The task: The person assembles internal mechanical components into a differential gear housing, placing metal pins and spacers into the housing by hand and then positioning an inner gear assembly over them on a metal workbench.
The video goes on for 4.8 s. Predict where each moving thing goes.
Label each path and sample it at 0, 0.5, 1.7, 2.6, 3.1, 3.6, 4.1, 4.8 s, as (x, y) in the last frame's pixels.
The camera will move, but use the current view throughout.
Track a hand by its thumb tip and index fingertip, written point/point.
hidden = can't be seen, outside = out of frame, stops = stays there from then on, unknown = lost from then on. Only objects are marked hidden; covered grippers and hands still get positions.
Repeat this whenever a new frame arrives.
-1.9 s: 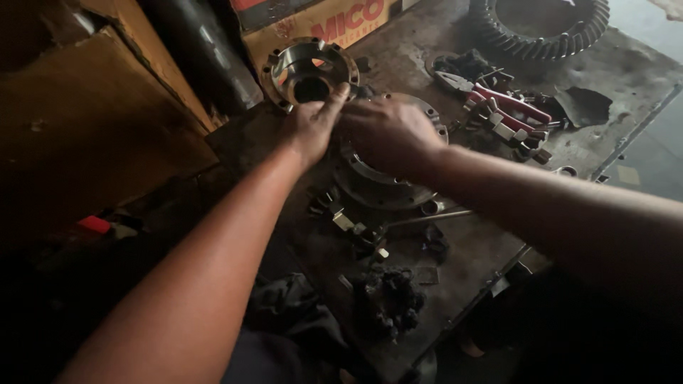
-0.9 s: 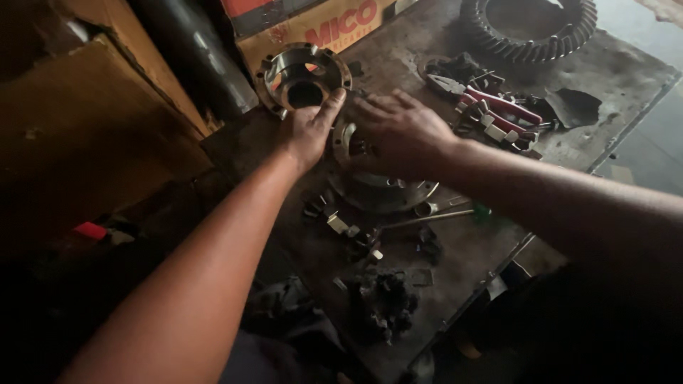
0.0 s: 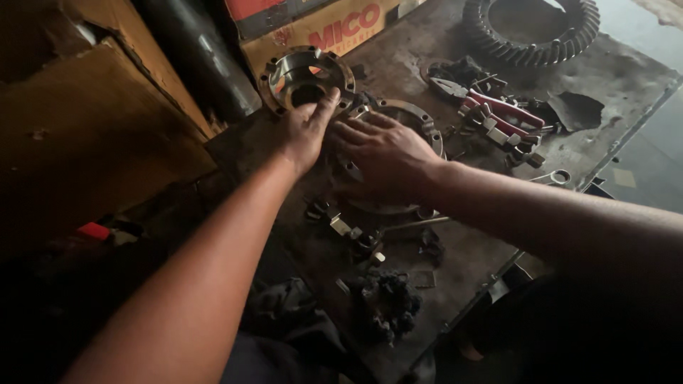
left hand: (333, 89)/(326, 128) (334, 99)/(339, 121) (339, 98)/(344, 125) (341, 99)/(347, 121) (347, 106)/(346, 135) (348, 104)/(343, 132) (350, 101)/(348, 116) (347, 101)/(349, 121)
right hand: (331, 197)/(326, 128) (338, 172)/(342, 107) (337, 195)/(340, 130) (341, 186)/(340, 115) (345, 201)/(332, 149) (340, 166)/(337, 119) (343, 184)/(331, 131) (338, 195)/(333, 141)

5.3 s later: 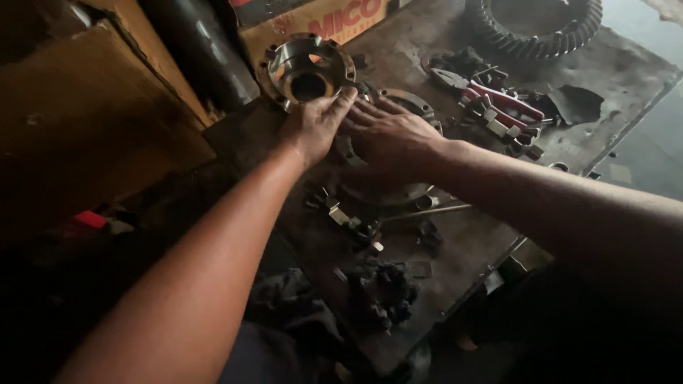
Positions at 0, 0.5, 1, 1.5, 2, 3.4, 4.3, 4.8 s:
left hand: (351, 93)/(350, 112) (338, 93)/(345, 114) (346, 89)/(328, 125) (348, 90)/(347, 108) (349, 94)/(350, 114) (346, 97)/(355, 118) (350, 97)/(353, 119) (347, 98)/(351, 101)
right hand: (340, 179)/(334, 116) (336, 202)/(324, 137) (340, 168)/(338, 105) (341, 173)/(341, 100) (344, 182)/(330, 117) (344, 184)/(337, 117) (349, 172)/(346, 103) (343, 167)/(341, 143)

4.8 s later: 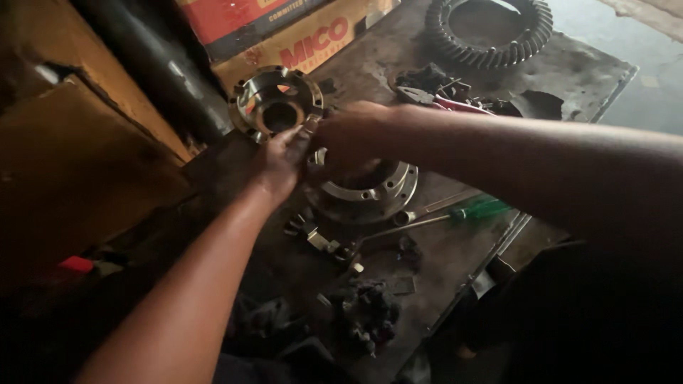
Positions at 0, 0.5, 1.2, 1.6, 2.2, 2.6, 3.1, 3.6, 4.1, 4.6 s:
left hand: (311, 125)/(319, 126) (312, 124)/(326, 130) (310, 121)/(320, 127) (308, 121)/(320, 125) (311, 117)/(314, 143) (309, 118)/(320, 138) (307, 116)/(321, 129) (312, 116)/(323, 134) (329, 139)/(317, 129) (336, 134)/(318, 132)
right hand: (313, 189)/(310, 166) (315, 196)/(300, 158) (316, 192)/(311, 123) (309, 207)/(301, 133) (319, 194)/(304, 119) (316, 206)/(308, 137) (316, 199)/(310, 142) (313, 202)/(308, 141) (319, 190)/(327, 146) (320, 197)/(319, 144)

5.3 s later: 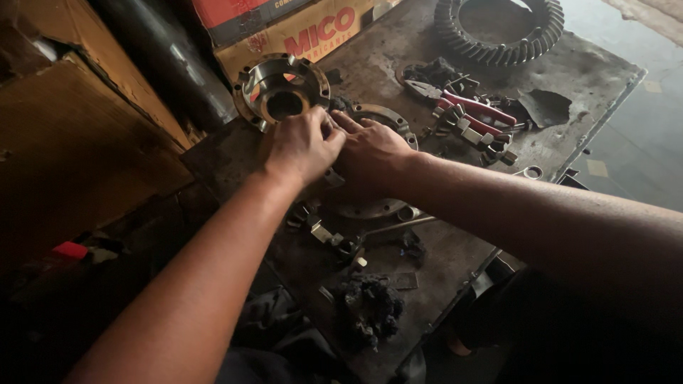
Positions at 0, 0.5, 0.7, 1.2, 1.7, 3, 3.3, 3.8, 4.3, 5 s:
left hand: (340, 129)/(324, 126) (342, 129)/(328, 125) (340, 133)/(324, 129) (342, 128)/(325, 127) (339, 130)/(326, 133) (332, 119)/(319, 121) (329, 116)/(324, 132) (330, 119)/(310, 150) (325, 113)/(315, 112) (323, 114)/(322, 120)
right hand: (323, 201)/(323, 149) (329, 197)/(325, 148) (326, 203)/(314, 134) (329, 200)/(322, 140) (324, 197)/(316, 125) (321, 190)/(319, 128) (314, 197)/(316, 124) (324, 217)/(315, 160) (311, 188)/(316, 132) (319, 200)/(314, 130)

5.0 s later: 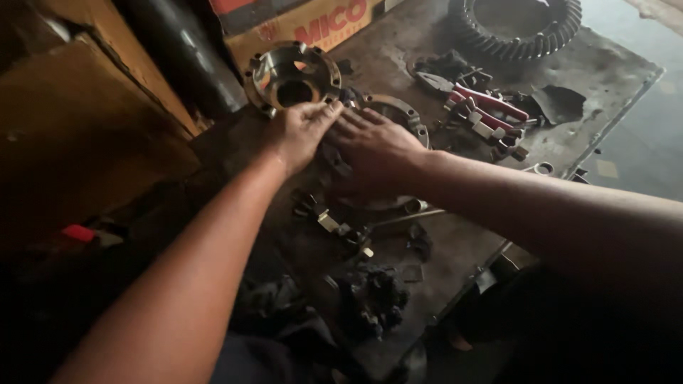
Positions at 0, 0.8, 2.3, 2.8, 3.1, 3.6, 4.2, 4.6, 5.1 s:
left hand: (336, 108)/(333, 115) (339, 103)/(337, 114) (330, 109)/(336, 128) (331, 102)/(310, 137) (330, 105)/(309, 137) (336, 109)/(322, 136) (328, 101)/(321, 131) (331, 105)/(321, 128) (335, 97)/(334, 120)
right hand: (329, 195)/(326, 124) (323, 188)/(326, 123) (316, 195)/(321, 126) (323, 188)/(354, 154) (323, 188)/(323, 124) (333, 180)/(327, 112) (324, 176)/(318, 114) (326, 185)/(336, 133) (343, 199)/(343, 144)

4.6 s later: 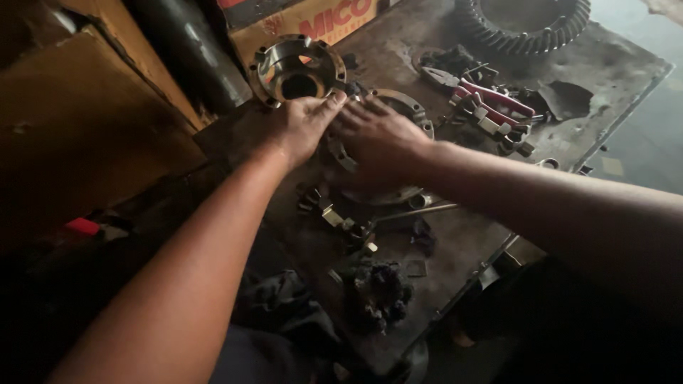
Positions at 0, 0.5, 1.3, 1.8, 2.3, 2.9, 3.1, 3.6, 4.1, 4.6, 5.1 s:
dark steel bevel gear: hidden hidden (350, 145) hidden hidden hidden (346, 146) (350, 148) (353, 150) (366, 145) (366, 145)
left hand: (335, 103)/(325, 125) (339, 95)/(338, 118) (336, 96)/(333, 112) (337, 97)/(332, 124) (336, 98)/(332, 117) (336, 84)/(320, 122) (337, 88)/(340, 106) (335, 89)/(325, 123) (342, 97)/(339, 123) (343, 134)/(330, 119) (353, 151)/(334, 106)
right hand: (330, 182)/(340, 131) (347, 197)/(347, 142) (326, 169)/(324, 104) (333, 190)/(335, 122) (329, 190)/(320, 131) (329, 207)/(313, 142) (328, 167)/(318, 104) (322, 207)/(309, 135) (331, 174)/(328, 111) (355, 123)/(330, 104) (375, 100)/(380, 96)

